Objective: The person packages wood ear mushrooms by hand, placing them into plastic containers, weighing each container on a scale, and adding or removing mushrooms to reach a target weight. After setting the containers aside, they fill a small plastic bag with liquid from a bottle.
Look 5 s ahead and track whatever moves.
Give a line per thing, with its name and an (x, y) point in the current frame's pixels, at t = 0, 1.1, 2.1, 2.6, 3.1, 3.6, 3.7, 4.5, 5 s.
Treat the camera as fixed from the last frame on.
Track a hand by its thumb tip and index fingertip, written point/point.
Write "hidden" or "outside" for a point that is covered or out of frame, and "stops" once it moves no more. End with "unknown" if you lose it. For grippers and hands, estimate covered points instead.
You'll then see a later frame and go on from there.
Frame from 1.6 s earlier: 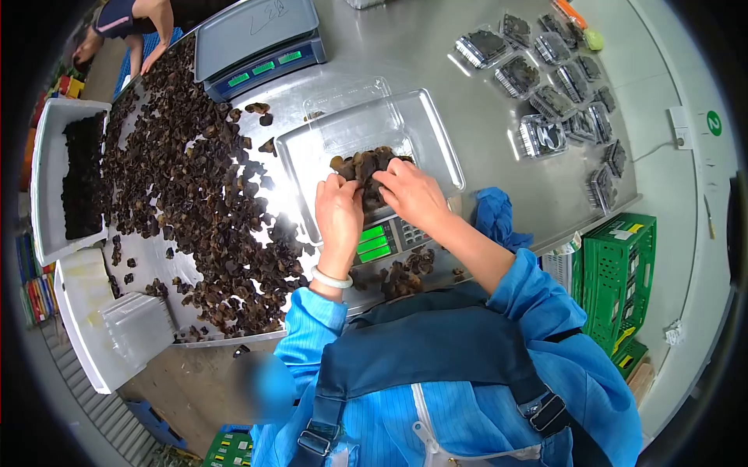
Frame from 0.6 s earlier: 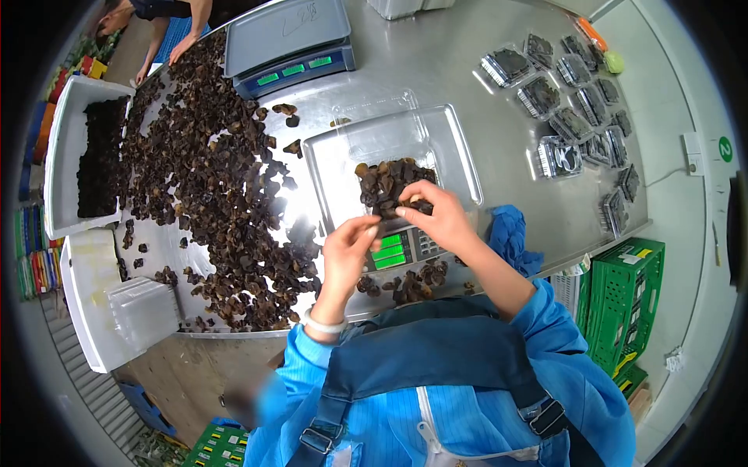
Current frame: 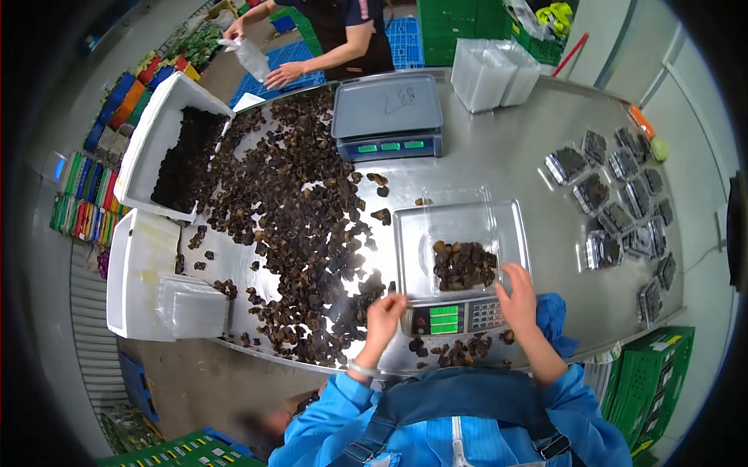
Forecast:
clear plastic bottle with white cap: hidden hidden (280, 82) (254, 87) (248, 335) (265, 408) (266, 410) (275, 425) (310, 399)
thin clear plastic bag: hidden hidden (277, 84) (244, 86) (229, 332) (252, 408) (255, 409) (262, 426) (303, 404)
left hand: (409, 305)/(410, 300) (432, 284)/(428, 276) (285, 94)/(259, 92) (236, 98)/(242, 102) (205, 322)/(230, 318) (229, 403)/(256, 403) (233, 405)/(257, 402) (274, 429)/(265, 421) (312, 407)/(301, 402)
right hand: (497, 284)/(503, 266) (493, 295)/(498, 284) (510, 282)/(507, 278) (451, 261)/(449, 257) (255, 355)/(232, 309) (282, 416)/(272, 410) (279, 415)/(272, 405) (281, 435)/(265, 420) (323, 400)/(310, 386)

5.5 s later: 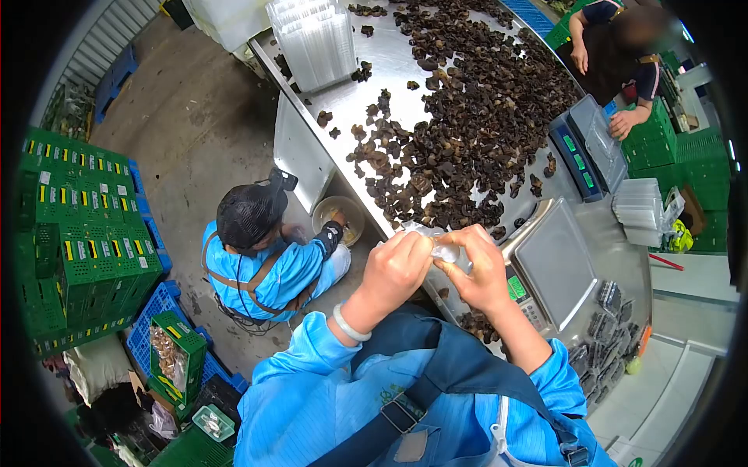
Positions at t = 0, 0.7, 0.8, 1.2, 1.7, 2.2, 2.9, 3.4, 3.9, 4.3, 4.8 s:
clear plastic bottle with white cap: (439, 249) (427, 271) (430, 272) (417, 257) (412, 249) (424, 263) (423, 250) (353, 242) (296, 227) (236, 238) (243, 238)
thin clear plastic bag: (423, 239) (416, 259) (418, 259) (405, 252) (381, 253) (400, 260) (418, 299) (376, 299) (339, 272) (286, 251) (294, 253)
left hand: (425, 255)/(423, 250) (427, 244)/(423, 231) (430, 243)/(424, 226) (401, 235)/(398, 218) (374, 230)/(379, 222) (382, 244)/(384, 232) (423, 287)/(419, 245) (362, 287)/(367, 256) (319, 261)/(318, 240) (266, 247)/(255, 237) (273, 249)/(263, 239)
right hand: (441, 263)/(446, 242) (444, 271)/(437, 257) (437, 274)/(435, 256) (438, 260)/(438, 254) (446, 242)/(447, 227) (431, 263)/(446, 254) (424, 233)/(439, 212) (383, 240)/(386, 240) (375, 276)/(377, 266) (380, 299)/(381, 288) (385, 306)/(383, 294)

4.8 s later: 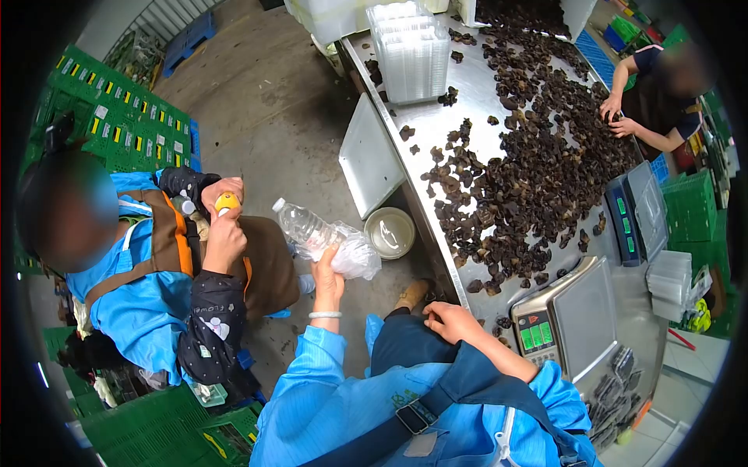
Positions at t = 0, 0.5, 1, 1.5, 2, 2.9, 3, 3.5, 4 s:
clear plastic bottle with white cap: (306, 228) (310, 229) (313, 228) (312, 226) (304, 202) hidden hidden hidden hidden
thin clear plastic bag: (353, 255) (357, 255) (361, 256) (362, 251) (362, 240) (433, 305) (460, 323) (458, 407) hidden
left hand: (335, 246)/(325, 233) (339, 248)/(331, 236) (341, 249)/(331, 236) (347, 249)/(333, 233) (345, 243)/(335, 229) (429, 299)/(430, 288) (455, 322)/(461, 308) (483, 288)/(483, 286) (480, 290)/(484, 275)
right hand: (427, 324)/(427, 313) (426, 328)/(427, 317) (427, 329)/(428, 318) (428, 331)/(428, 320) (426, 333)/(426, 322) (457, 335)/(468, 313) (464, 337)/(477, 315) (455, 400)/(458, 399) (454, 380)/(459, 375)

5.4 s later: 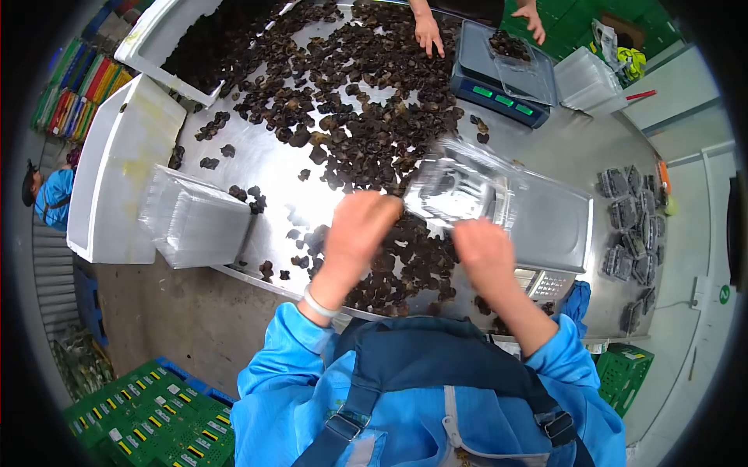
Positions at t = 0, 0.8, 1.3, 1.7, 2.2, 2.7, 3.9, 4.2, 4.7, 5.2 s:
empty clear clamshell container: (459, 190) (553, 223) stops
single wood ear mushroom piece: hidden hidden (368, 225) (302, 258) (290, 265) (458, 304) hidden hidden hidden hidden
left hand: (377, 223)/(386, 212) (318, 204)/(325, 195) (360, 203)/(380, 214) (302, 239)/(308, 241) (298, 252)/(301, 245) (459, 315)/(466, 299) (503, 322)/(511, 299) stops
right hand: (462, 247)/(462, 239) (394, 207)/(394, 198) (378, 217)/(377, 204) (414, 228)/(413, 220) (419, 292)/(416, 286) (546, 327)/(550, 312) (505, 327)/(516, 300) (498, 321)/(508, 299) stops

